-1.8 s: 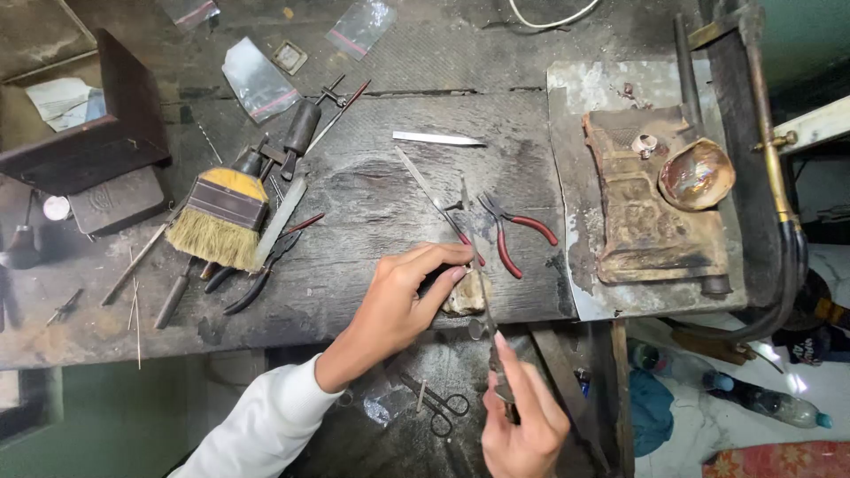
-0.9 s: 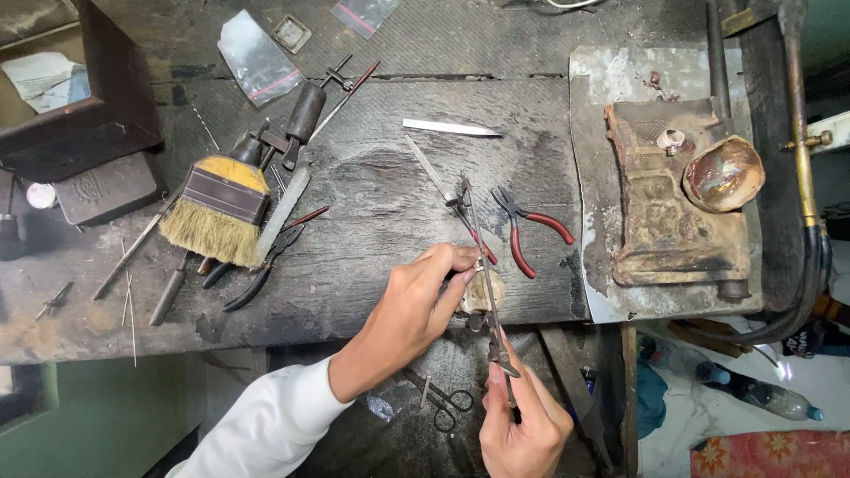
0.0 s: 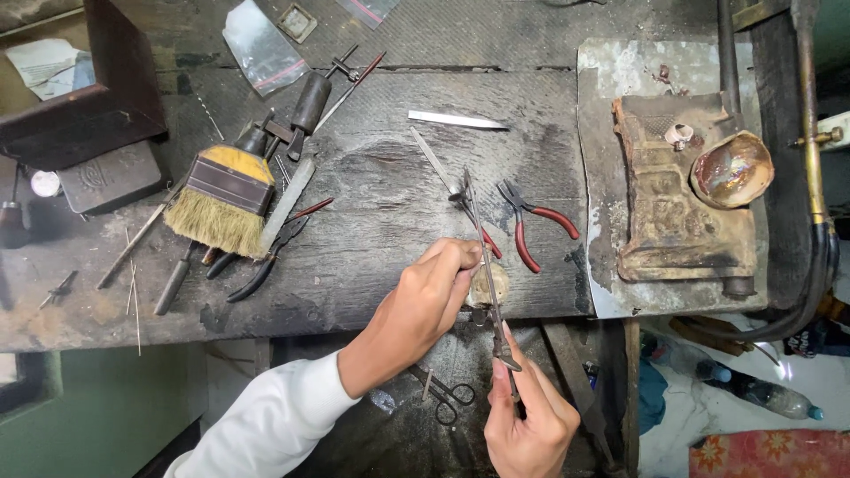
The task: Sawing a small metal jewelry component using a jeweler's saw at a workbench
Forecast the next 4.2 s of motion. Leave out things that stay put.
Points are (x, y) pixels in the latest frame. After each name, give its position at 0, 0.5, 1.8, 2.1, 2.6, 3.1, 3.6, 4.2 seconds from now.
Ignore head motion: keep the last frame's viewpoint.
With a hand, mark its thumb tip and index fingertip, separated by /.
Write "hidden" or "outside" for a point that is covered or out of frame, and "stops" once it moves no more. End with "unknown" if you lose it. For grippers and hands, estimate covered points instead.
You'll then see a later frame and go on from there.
jeweler's saw: (491, 289) (494, 303) (498, 313) (499, 318) (496, 310) (496, 301) (498, 322) (500, 320)
right hand: (502, 364)/(503, 340) (502, 379)/(506, 347) (501, 387)/(505, 357) (504, 389)/(509, 364) (499, 385)/(508, 352) (501, 380)/(503, 352) (506, 398)/(506, 367) (507, 402)/(509, 368)

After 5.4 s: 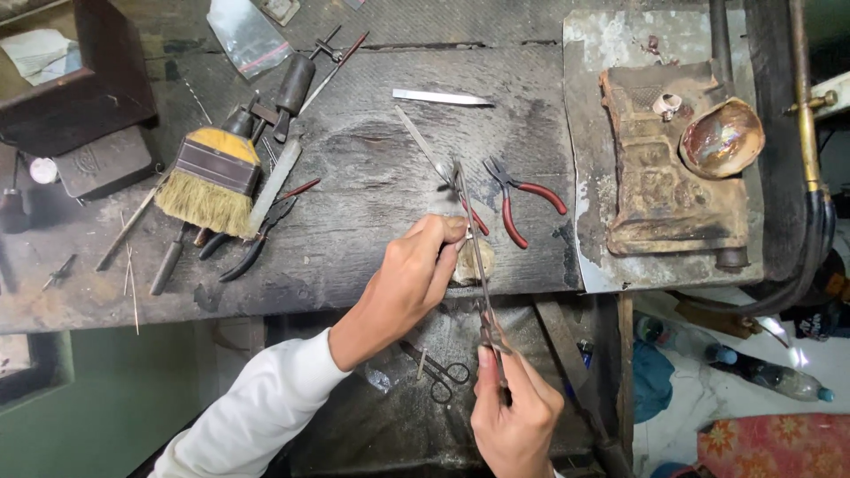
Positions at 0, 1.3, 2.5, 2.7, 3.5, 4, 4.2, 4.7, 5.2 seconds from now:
jeweler's saw: (482, 276) (483, 280) (484, 289) (481, 271) (485, 292) (487, 298) (482, 275) (483, 277) (484, 292)
right hand: (486, 354)/(486, 332) (485, 357)/(490, 330) (486, 367)/(493, 342) (485, 348)/(488, 322) (488, 371)/(496, 342) (491, 376)/(496, 346) (483, 354)/(487, 331) (485, 355)/(484, 337) (485, 372)/(492, 339)

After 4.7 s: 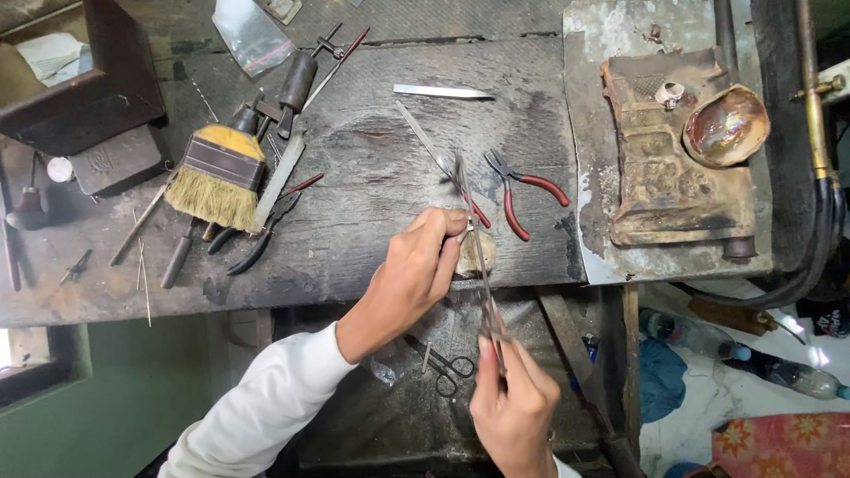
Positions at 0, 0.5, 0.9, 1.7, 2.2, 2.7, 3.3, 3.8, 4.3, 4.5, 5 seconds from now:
jeweler's saw: (483, 270) (484, 284) (481, 267) (556, 252) (565, 250) (563, 244) (559, 243) (557, 244) (555, 244) (551, 244) (518, 248)
small silver jewelry component: (470, 226) (468, 225) (470, 226) (465, 222) (460, 218) (455, 219) (455, 222) (451, 230) (451, 229) (453, 228) (469, 221)
left hand: (456, 239)/(460, 234) (458, 239)/(456, 237) (457, 237)/(458, 233) (461, 234)/(458, 210) (460, 231)/(461, 205) (459, 234)/(456, 213) (454, 231)/(460, 218) (462, 242)/(435, 241) (462, 241)/(442, 232) (475, 248)/(440, 240) (473, 237)/(462, 229)
right hand: (486, 346)/(485, 329) (486, 362)/(493, 330) (482, 344)/(482, 329) (537, 345)/(538, 317) (533, 343)/(537, 314) (528, 339)/(539, 303) (520, 337)/(534, 295) (519, 339)/(535, 297) (518, 339)/(535, 298) (506, 346)/(525, 307) (491, 346)/(522, 298)

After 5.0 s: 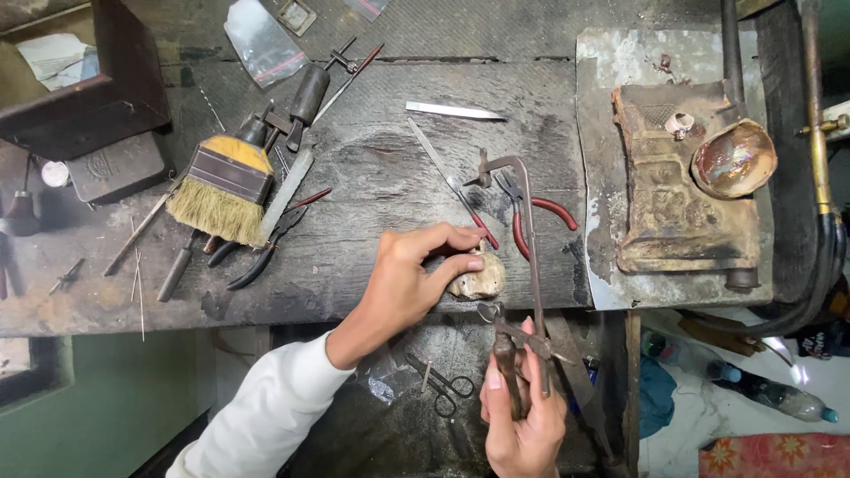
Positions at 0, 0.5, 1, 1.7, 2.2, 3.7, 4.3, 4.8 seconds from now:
jeweler's saw: (526, 272) (491, 283) (491, 279) (482, 284) (484, 297) (488, 277) (486, 294) (489, 287)
left hand: (483, 262)/(471, 253) (471, 260)/(465, 251) (468, 261)/(462, 254) (464, 263)/(456, 263) (462, 264)/(454, 266) (465, 263)/(463, 258) (462, 264)/(453, 268) (465, 265)/(459, 264)
right hand: (496, 372)/(528, 323) (496, 360)/(501, 336) (498, 361)/(502, 336) (494, 364)/(498, 331) (499, 377)/(500, 345) (495, 359)/(498, 335) (499, 372)/(501, 340) (497, 372)/(502, 342)

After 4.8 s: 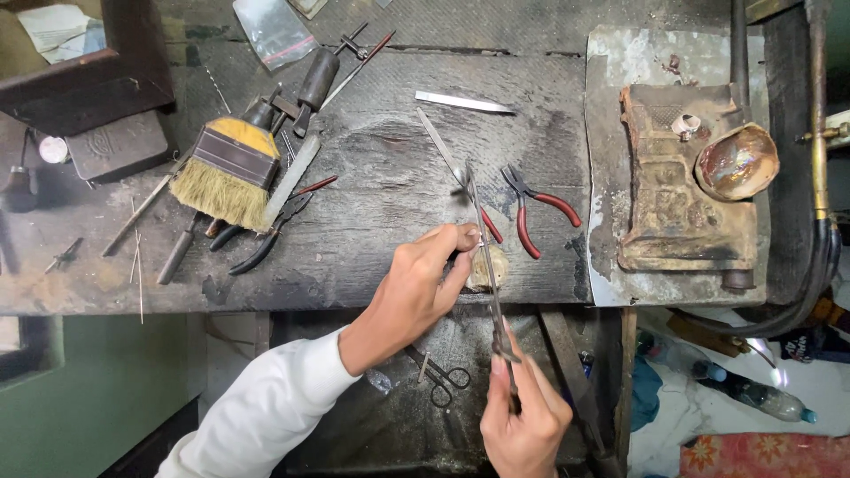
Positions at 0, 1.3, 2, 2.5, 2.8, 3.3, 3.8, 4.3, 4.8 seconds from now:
jeweler's saw: (493, 279) (495, 298) (494, 284) (495, 300) (495, 302) (492, 279) (492, 285) (497, 300) (493, 282)
right hand: (497, 363)/(504, 334) (503, 376)/(510, 347) (498, 367)/(507, 339) (502, 381)/(506, 348) (500, 381)/(506, 351) (494, 360)/(494, 342) (496, 363)/(503, 332) (502, 382)/(508, 356) (493, 366)/(496, 342)

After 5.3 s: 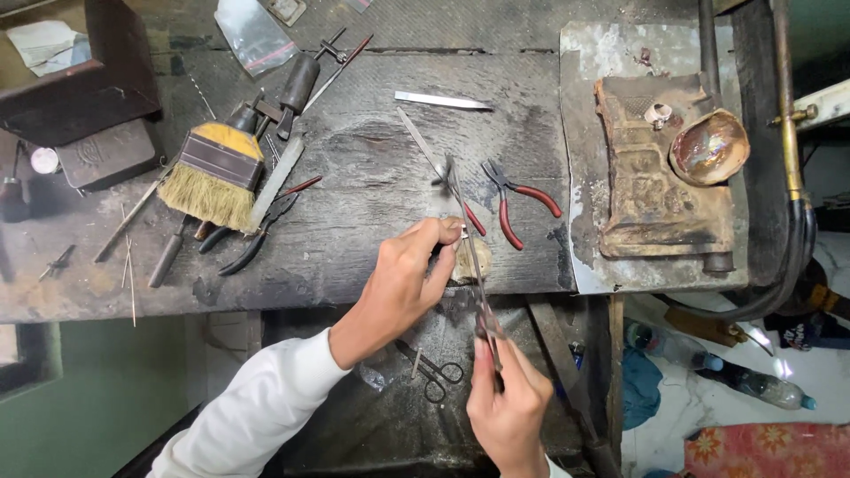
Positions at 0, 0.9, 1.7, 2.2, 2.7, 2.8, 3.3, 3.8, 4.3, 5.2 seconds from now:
jeweler's saw: (477, 271) (476, 270) (478, 284) (478, 288) (473, 274) (478, 293) (475, 278) (475, 270) (476, 282) (475, 274)
right hand: (481, 346)/(480, 329) (480, 348)/(484, 324) (485, 362)/(491, 332) (484, 365)/(491, 330) (479, 349)/(487, 317) (486, 370)/(492, 336) (481, 356)/(484, 327) (480, 346)/(486, 316) (482, 361)/(487, 332) (482, 353)/(481, 329)

